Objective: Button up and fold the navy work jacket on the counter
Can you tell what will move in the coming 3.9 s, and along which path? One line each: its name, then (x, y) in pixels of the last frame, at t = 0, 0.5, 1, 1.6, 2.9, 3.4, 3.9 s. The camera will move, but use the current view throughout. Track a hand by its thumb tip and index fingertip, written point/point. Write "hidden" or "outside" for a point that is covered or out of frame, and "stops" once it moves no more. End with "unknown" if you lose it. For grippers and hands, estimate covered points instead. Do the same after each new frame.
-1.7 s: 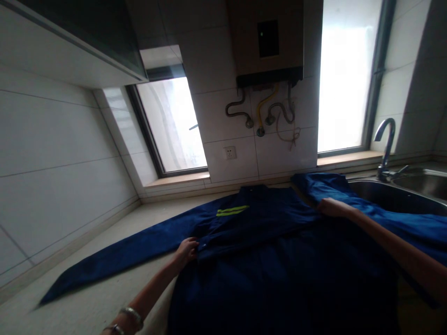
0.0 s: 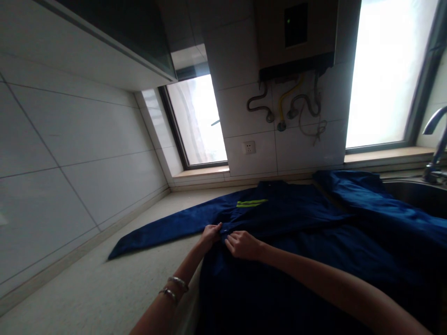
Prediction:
navy work jacket with yellow stripes: (288, 251) (288, 250) (285, 247) (284, 242) (280, 241) (280, 241) (283, 236)
left hand: (225, 223)/(221, 231) (222, 225)/(221, 222) (242, 227)/(244, 215) (234, 226)/(239, 217) unknown
right hand: (230, 245)/(230, 246) (232, 254)/(226, 252) (287, 202)/(283, 193) (310, 203)/(311, 197) (303, 196)/(304, 191) (303, 196)/(304, 191) (291, 175)/(285, 176)

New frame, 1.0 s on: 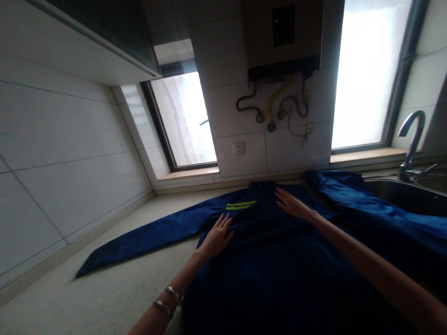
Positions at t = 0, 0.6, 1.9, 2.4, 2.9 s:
navy work jacket with yellow stripes: (275, 251) (275, 246) (271, 244) (271, 243) (273, 240)
right hand: (278, 205)/(274, 195) (300, 204)/(301, 197) (293, 197)/(294, 192) (293, 197)/(294, 192) (281, 177)/(275, 178)

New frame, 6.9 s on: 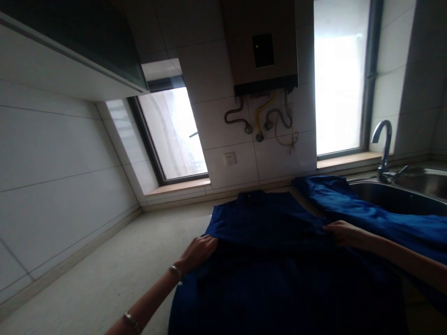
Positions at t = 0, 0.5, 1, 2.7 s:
left hand: (214, 245)/(215, 247) (196, 243)/(203, 239) (199, 244)/(207, 236) (211, 250)/(216, 250)

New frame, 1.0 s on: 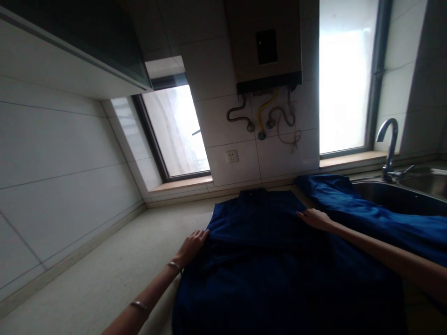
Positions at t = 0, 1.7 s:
left hand: (201, 239)/(209, 232) (212, 245)/(217, 246)

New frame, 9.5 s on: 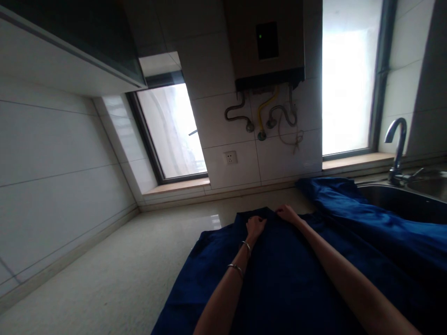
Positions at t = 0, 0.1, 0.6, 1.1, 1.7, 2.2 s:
left hand: (266, 219)/(263, 221) (266, 219)/(263, 221) (265, 223)/(263, 223) (264, 223)/(263, 224) (250, 230)/(249, 221) (246, 226)/(242, 218)

